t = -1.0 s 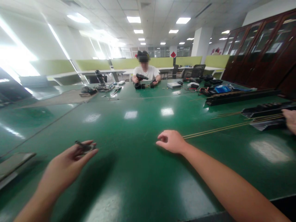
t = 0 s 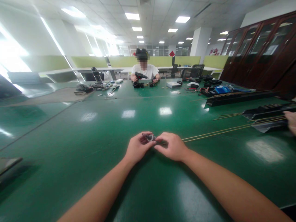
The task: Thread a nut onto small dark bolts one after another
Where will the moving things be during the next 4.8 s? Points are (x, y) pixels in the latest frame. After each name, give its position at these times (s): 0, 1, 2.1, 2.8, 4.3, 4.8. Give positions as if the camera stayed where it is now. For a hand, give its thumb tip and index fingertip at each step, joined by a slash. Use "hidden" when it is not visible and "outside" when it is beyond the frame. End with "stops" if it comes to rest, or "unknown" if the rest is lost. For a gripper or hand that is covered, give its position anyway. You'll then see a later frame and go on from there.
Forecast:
left hand: (156, 142)/(153, 135) (155, 141)/(152, 134) (155, 143)/(154, 135) (154, 141)/(153, 132) (153, 144)/(154, 139) (154, 144)/(155, 140)
right hand: (156, 147)/(156, 143) (161, 146)/(162, 147) (160, 145)/(156, 141) (159, 146)/(155, 139) (159, 145)/(157, 138) (159, 146)/(156, 141)

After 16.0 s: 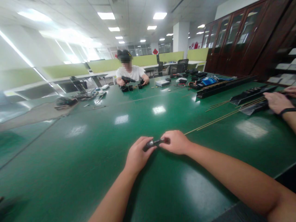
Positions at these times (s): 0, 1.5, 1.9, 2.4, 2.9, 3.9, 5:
right hand: (161, 145)/(162, 143) (161, 146)/(156, 136) (162, 147)/(156, 138) (162, 148)/(157, 140) (162, 148)/(157, 140) (161, 147)/(157, 140) (159, 149)/(157, 147)

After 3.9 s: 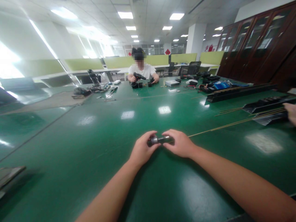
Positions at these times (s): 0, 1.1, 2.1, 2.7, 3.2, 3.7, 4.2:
left hand: (158, 144)/(157, 134) (161, 146)/(160, 141) (160, 145)/(159, 140) (160, 145)/(158, 140) (159, 145)/(157, 138) (157, 143)/(156, 137) (156, 142)/(156, 136)
right hand: (165, 144)/(162, 137) (164, 146)/(162, 143) (165, 144)/(163, 142) (165, 143)/(163, 141) (165, 143)/(163, 140) stops

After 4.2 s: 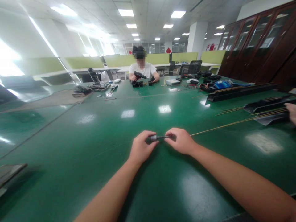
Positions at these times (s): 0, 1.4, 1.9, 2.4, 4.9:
dark bolt with silver collar: (153, 138) (129, 134) hidden hidden hidden
left hand: (156, 141)/(156, 135) (133, 140)/(127, 132) unknown

